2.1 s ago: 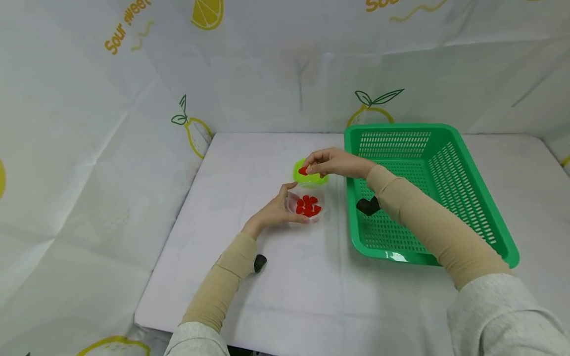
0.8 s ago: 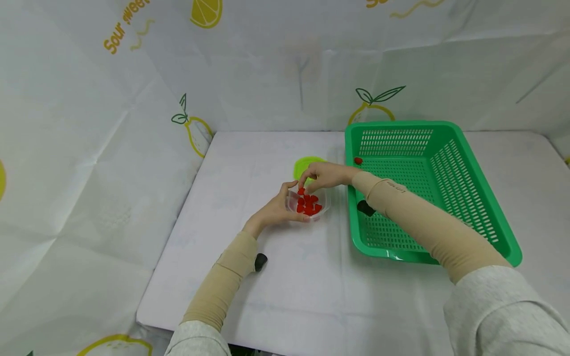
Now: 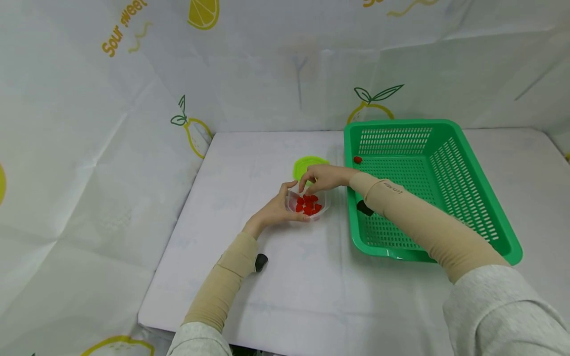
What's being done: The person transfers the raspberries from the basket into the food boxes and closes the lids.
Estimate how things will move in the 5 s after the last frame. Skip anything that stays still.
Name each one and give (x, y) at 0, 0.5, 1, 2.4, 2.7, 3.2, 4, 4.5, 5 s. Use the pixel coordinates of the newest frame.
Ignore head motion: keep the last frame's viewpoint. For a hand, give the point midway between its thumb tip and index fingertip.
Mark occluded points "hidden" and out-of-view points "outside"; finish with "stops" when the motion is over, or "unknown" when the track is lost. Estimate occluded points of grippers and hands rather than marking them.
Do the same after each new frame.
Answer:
right hand: (310, 193) (309, 191) (310, 178) (368, 144) (364, 149) (367, 157) (368, 162) (368, 162) (372, 157)

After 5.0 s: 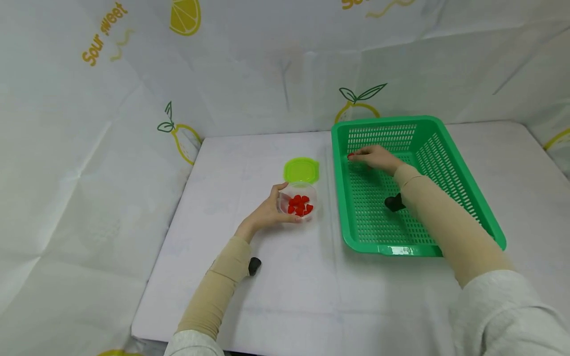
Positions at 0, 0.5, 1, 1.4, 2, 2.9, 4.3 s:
red raspberry: (351, 156) (347, 145) (328, 145) (304, 160) (290, 174) (291, 191) (292, 201)
right hand: (359, 155) (355, 145) (336, 146) (312, 161) (298, 177) (299, 195) (300, 198)

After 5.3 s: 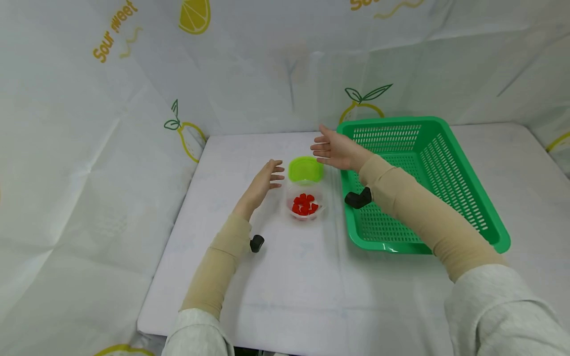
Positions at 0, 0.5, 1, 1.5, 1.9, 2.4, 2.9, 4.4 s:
lime green round lid: (305, 170) (305, 170) (305, 170) (304, 169) (300, 167) (290, 156) (294, 156) (306, 200)
left hand: (285, 161) (285, 160) (292, 163) (293, 169) (293, 169) (281, 159) (284, 159) (298, 201)
right hand: (323, 134) (318, 144) (314, 140) (324, 166) (323, 168) (310, 146) (318, 147) (329, 204)

